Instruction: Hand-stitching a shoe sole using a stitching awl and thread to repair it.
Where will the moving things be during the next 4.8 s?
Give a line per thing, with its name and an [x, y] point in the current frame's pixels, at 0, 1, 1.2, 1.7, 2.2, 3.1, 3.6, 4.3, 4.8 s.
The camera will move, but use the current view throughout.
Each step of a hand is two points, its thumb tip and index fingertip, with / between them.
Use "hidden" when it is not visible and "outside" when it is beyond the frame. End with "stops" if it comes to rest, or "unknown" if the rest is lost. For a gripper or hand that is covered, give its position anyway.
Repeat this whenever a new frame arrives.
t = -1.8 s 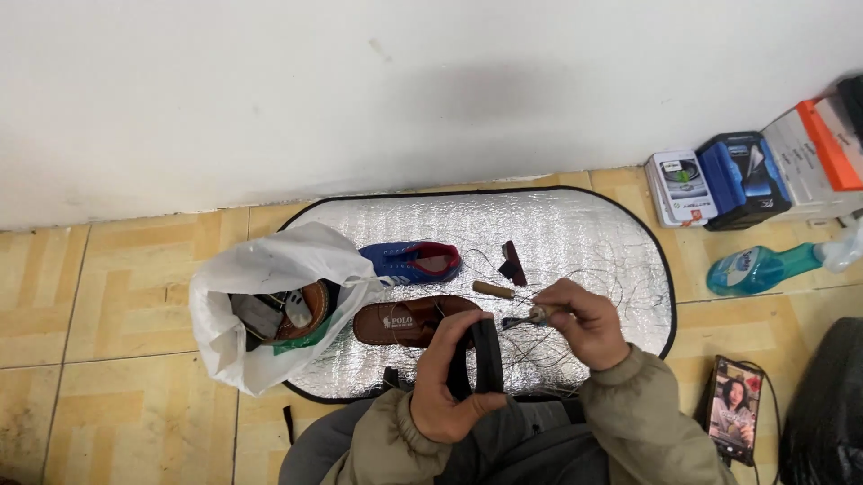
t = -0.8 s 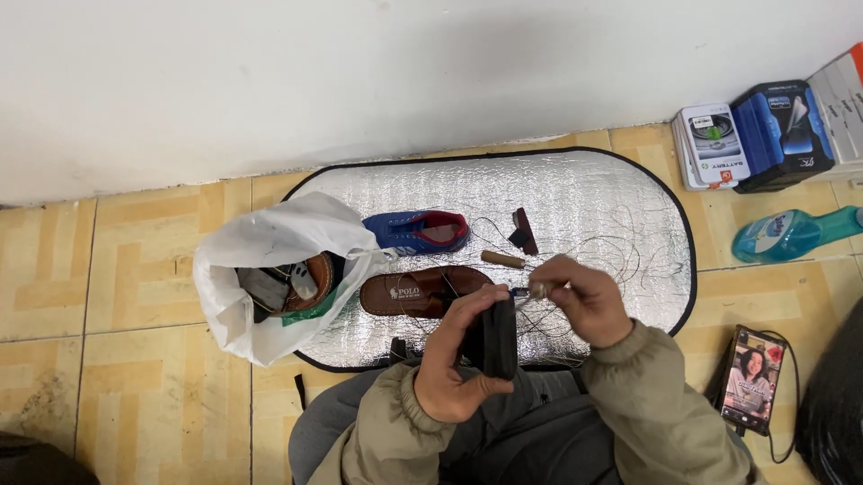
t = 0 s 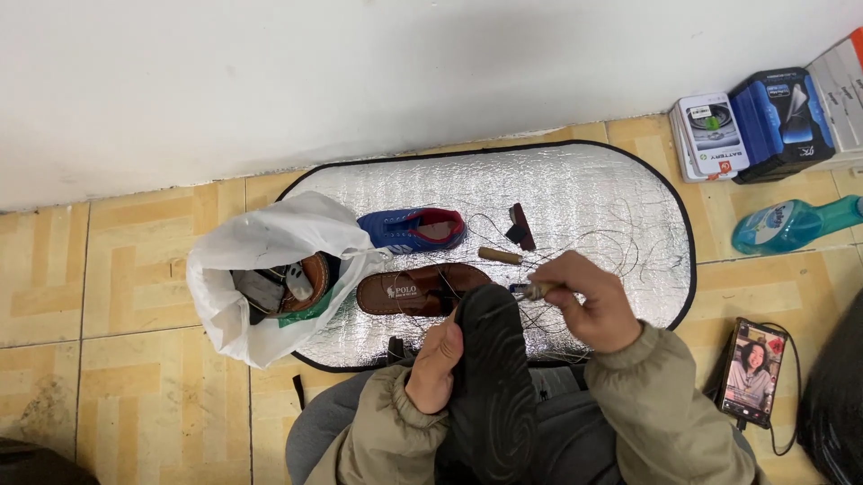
sandal with black patterned sole: [492, 384] [451, 351] [465, 357] [464, 362] [484, 391] [479, 382] [477, 383] [483, 385] [477, 378]
long-bladed awl with wooden handle: [534, 290] [572, 249] [573, 256] [529, 296] [541, 298] [548, 293] [547, 290] [534, 308] [652, 227]
left hand: [455, 326]/[484, 294] [428, 330]/[454, 326] [445, 330]/[469, 326] [441, 330]/[465, 320] [458, 306]/[497, 315] [461, 323]/[500, 297] [460, 329]/[497, 301] [463, 326]/[499, 301] [439, 332]/[474, 292]
right hand: [548, 284]/[535, 283] [577, 252]/[564, 237] [577, 257]/[562, 244] [529, 298]/[522, 287] [557, 291]/[541, 288] [566, 294]/[549, 278] [564, 291]/[548, 275] [549, 310]/[532, 292] [659, 232]/[653, 224]

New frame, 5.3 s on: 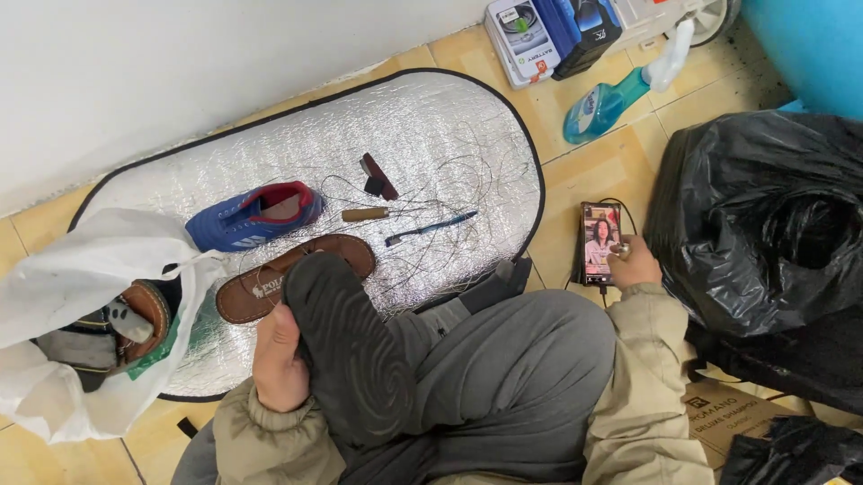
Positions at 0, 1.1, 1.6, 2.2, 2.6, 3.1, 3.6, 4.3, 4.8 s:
long-bladed awl with wooden handle: [622, 251] [381, 264] [642, 240] [669, 231] [640, 253] [382, 255] [394, 215] [389, 211] [386, 222]
left hand: [284, 314]/[311, 276] [282, 335]/[287, 305] [287, 307]/[301, 281] [292, 314]/[291, 286] [294, 314]/[292, 285] [269, 309]/[285, 293] [279, 309]/[297, 295] [288, 309]/[313, 294] [303, 309]/[332, 297]
right hand: [613, 257]/[621, 240] [388, 260]/[390, 258] [637, 256]/[633, 234] [657, 241]/[665, 213] [621, 249]/[634, 234] [381, 258]/[377, 247] [390, 220]/[383, 214] [390, 214]/[375, 205] [387, 228]/[374, 211]

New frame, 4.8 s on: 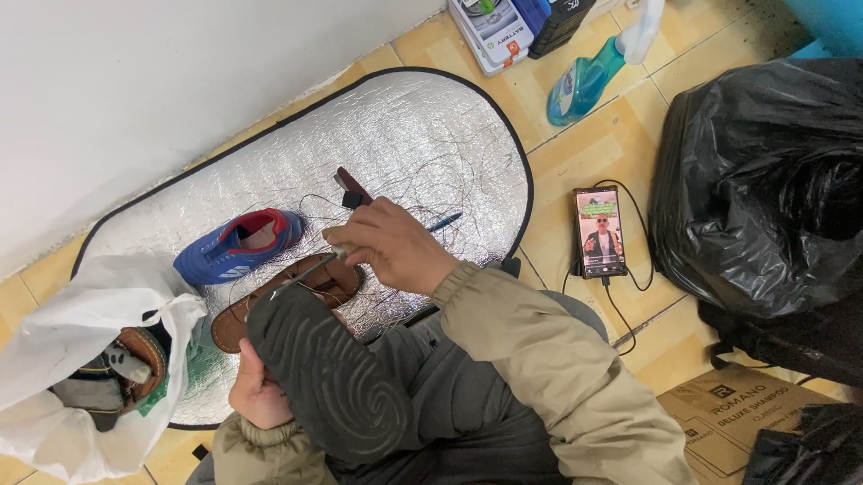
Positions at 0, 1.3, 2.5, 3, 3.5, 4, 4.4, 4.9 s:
sandal with black patterned sole: [330, 373] [339, 392] [312, 417] [314, 418] [326, 404] [318, 419] [317, 420] [326, 416]
long-bladed awl with wooden handle: [340, 252] [339, 284] [342, 306] [344, 307] [335, 306] [343, 307] [333, 329] [349, 326]
left hand: [274, 343]/[304, 327] [273, 353]/[319, 333] [255, 386]/[304, 328] [259, 391]/[306, 332] [296, 441]/[338, 344] [306, 447]/[320, 332] [307, 442]/[327, 339] [317, 442]/[333, 345]
right hand: [341, 258]/[326, 242] [350, 280]/[329, 270] [348, 297]/[337, 290] [348, 298]/[339, 293] [345, 293]/[329, 293] [349, 297]/[338, 292] [341, 316]/[325, 315] [362, 307]/[339, 316]

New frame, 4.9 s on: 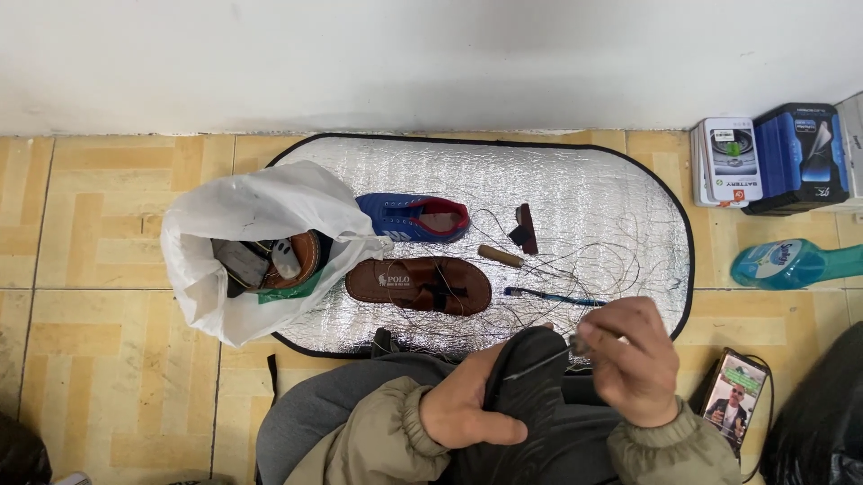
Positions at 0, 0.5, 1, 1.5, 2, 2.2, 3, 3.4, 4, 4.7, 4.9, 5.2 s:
sandal with black patterned sole: [527, 408] [525, 407] [524, 410] [528, 412] [531, 413] [528, 414] [516, 415] [519, 417] [520, 419] stops
long-bladed awl with wooden handle: [578, 345] [593, 332] [588, 335] [576, 347] [579, 352] [595, 337] [594, 333] [574, 350] [585, 341] [580, 351] [603, 335] [597, 338]
left hand: [526, 427]/[548, 351] [525, 424]/[546, 340] [531, 425]/[543, 329] [534, 429]/[549, 335] [539, 430]/[550, 329] [534, 435]/[545, 330] [522, 430]/[542, 346] [524, 430]/[543, 344] [529, 434]/[538, 329] [529, 443]/[547, 396] [521, 442]/[542, 356] [523, 446]/[547, 364]
right hand: [595, 336]/[580, 332] [606, 322]/[598, 317] [596, 324]/[591, 321] [588, 334]/[579, 327] [587, 343]/[579, 332] [607, 333]/[598, 322] [604, 325]/[597, 318] [583, 340]/[575, 332] [594, 329]/[585, 324] [580, 339]/[586, 339] [615, 324]/[613, 323] [603, 325]/[603, 325]

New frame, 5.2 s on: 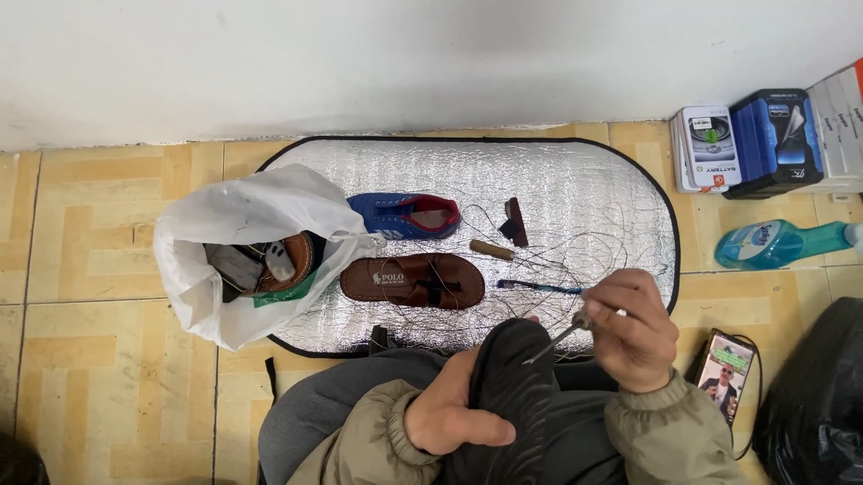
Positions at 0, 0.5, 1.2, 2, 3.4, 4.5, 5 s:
long-bladed awl with wooden handle: [583, 319] [582, 313] [567, 329] [560, 330] [559, 328] [556, 334] [569, 312]
left hand: [516, 422]/[536, 346] [519, 417]/[537, 338] [517, 415]/[534, 338] [521, 415]/[528, 317] stops
right hand: [588, 307]/[587, 306] [592, 301]/[587, 302] [584, 319]/[569, 311] [576, 322]/[555, 310] [577, 317]/[565, 312] [572, 319]/[564, 320] [580, 302]/[578, 301]

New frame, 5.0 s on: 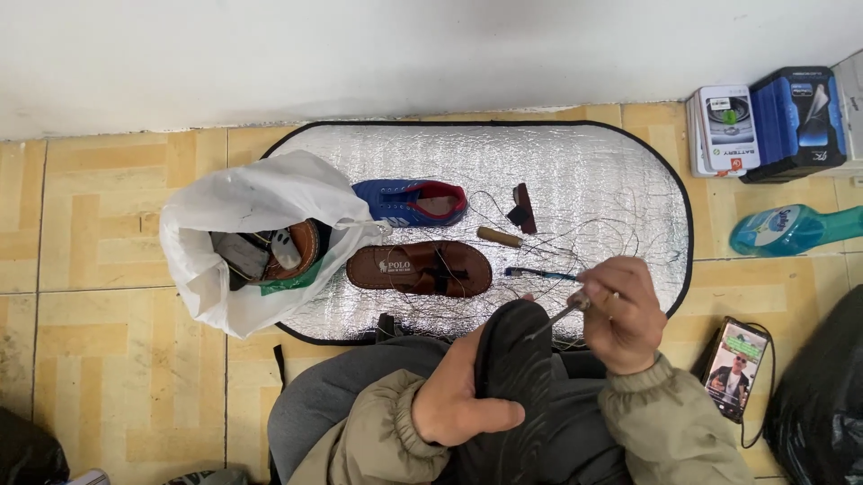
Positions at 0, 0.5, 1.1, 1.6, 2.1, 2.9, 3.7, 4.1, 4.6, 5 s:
sandal with black patterned sole: [514, 393] [519, 405] [488, 404] [496, 392] [502, 389] stops
long-bladed awl with wooden handle: [578, 300] [600, 262] [687, 333] [620, 378] [624, 420] [558, 453] [574, 447] [586, 435] [556, 451] [570, 439]
left hand: [526, 404]/[532, 306] [521, 428]/[536, 312] [479, 408]/[506, 311] [491, 395]/[509, 309] [496, 410]/[515, 310] [509, 403]/[510, 294] [509, 407]/[512, 307] [507, 405]/[513, 310] [509, 395]/[507, 299] [511, 393]/[514, 303]
right hand: [590, 290]/[588, 289] [601, 253]/[609, 252] [664, 373]/[669, 324] [589, 392]/[586, 356] [542, 378]/[559, 372] [502, 388]/[519, 395] [517, 378]/[532, 389] [526, 362]/[546, 377] [499, 382]/[516, 389] [514, 377]/[527, 381]

